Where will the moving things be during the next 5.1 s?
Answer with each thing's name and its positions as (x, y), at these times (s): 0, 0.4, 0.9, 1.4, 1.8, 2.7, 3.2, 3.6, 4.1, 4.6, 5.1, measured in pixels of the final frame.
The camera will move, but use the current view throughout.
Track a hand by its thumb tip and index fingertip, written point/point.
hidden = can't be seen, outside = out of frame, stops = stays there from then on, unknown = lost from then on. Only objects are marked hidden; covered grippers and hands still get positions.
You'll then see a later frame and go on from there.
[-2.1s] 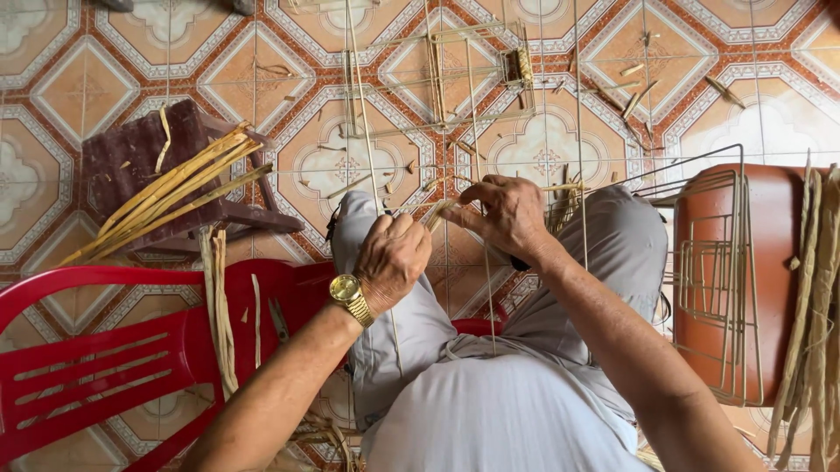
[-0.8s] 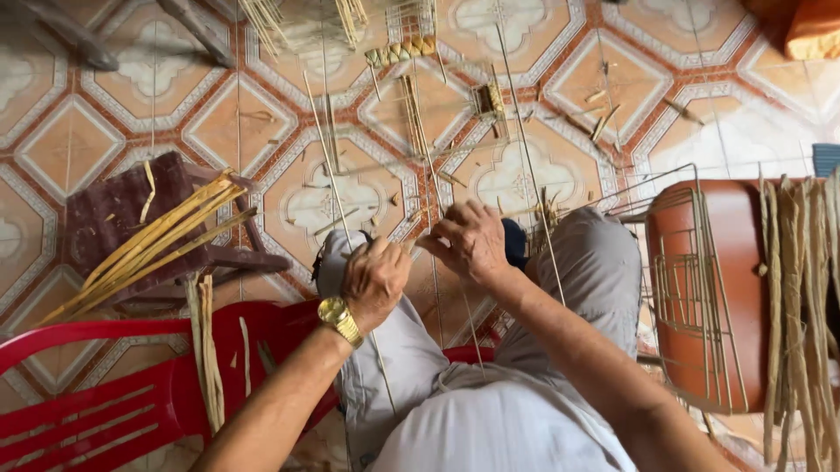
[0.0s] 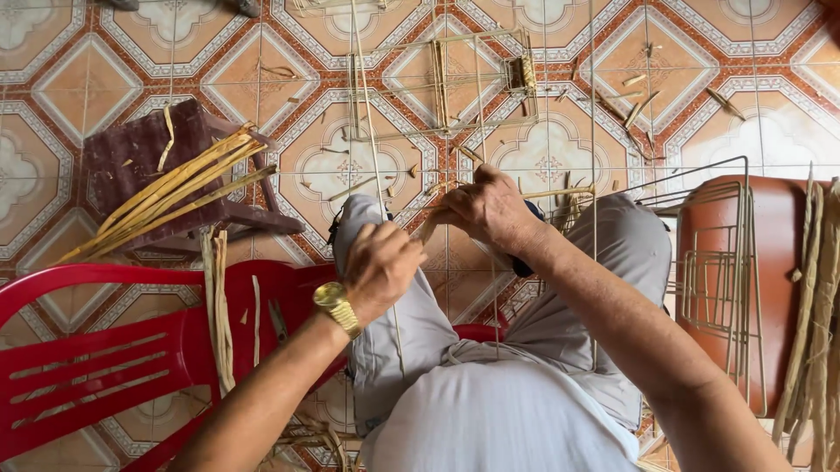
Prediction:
large rectangular wire frame with woven handle: (488, 199) (492, 196) (501, 195) (501, 198) (501, 200) (499, 195) (490, 197) (479, 198) (454, 198) (428, 204) (404, 168)
pale dried fiber wrapping strip: (428, 226) (445, 188) (446, 188) (425, 215) (423, 200) (410, 206) (416, 198) (386, 202) (369, 214) (340, 204) (313, 173)
left hand: (419, 251)/(417, 242) (432, 185)/(438, 180) (435, 182)/(427, 185) (415, 236)/(409, 244) (397, 169)/(423, 156) (393, 214)/(385, 212) (410, 195)/(397, 172) (349, 171)/(381, 176) (380, 225)/(377, 208) (343, 215)/(335, 198) (324, 182)/(318, 174)
right hand: (435, 220)/(449, 209) (436, 204)/(461, 204) (443, 212)/(453, 189) (438, 216)/(447, 206) (433, 205)/(459, 213) (428, 202)/(446, 201) (420, 209)/(436, 204) (414, 210)/(411, 202) (385, 216)/(393, 211) (361, 221)/(376, 219) (361, 224)/(356, 187)

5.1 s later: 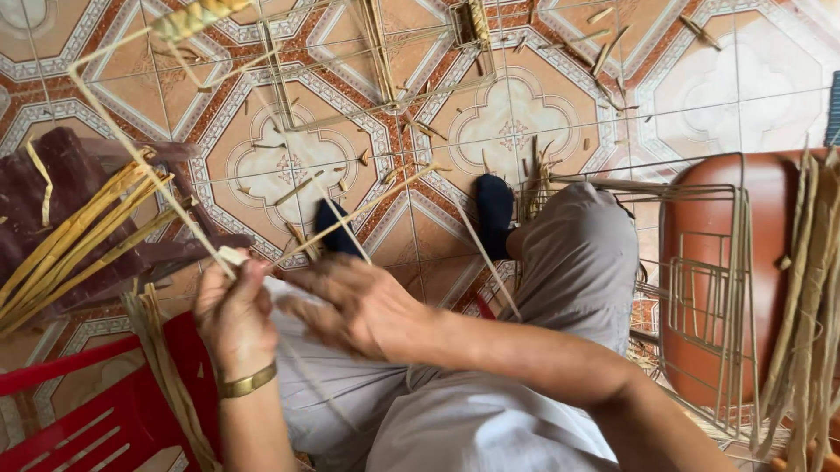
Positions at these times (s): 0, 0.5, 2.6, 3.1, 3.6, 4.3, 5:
large rectangular wire frame with woven handle: (344, 220) (325, 161) hidden (476, 108) (483, 147) (466, 177) (465, 173)
pale dried fiber wrapping strip: (234, 257) (231, 171) hidden (391, 114) (383, 154) (377, 189) hidden
short olive-brown dried fiber strip: (575, 55) (575, 55) (473, 75) (553, 61) (413, 156) (324, 222) (332, 205)
left hand: (251, 263)/(241, 254) (238, 181)/(234, 171) unknown
right hand: (304, 336)/(287, 298) (528, 127)/(523, 121) (470, 77)/(471, 76) (560, 27)/(558, 32) (400, 158)/(411, 161) (411, 193)/(384, 170) (388, 189)/(383, 182)

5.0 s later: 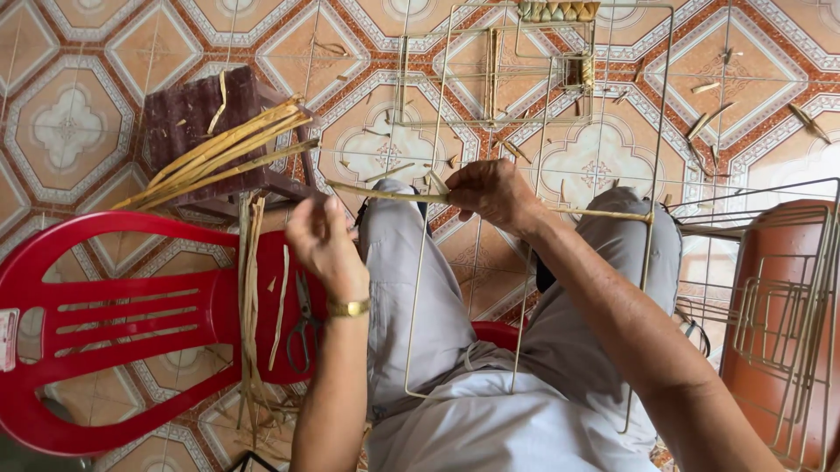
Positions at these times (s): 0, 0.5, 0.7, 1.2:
short olive-brown dried fiber strip: (390, 195) (375, 200) (380, 211) (426, 214)
left hand: (343, 199)/(334, 195) (436, 197)/(436, 196) (437, 223)/(440, 221) (416, 213)/(410, 215)

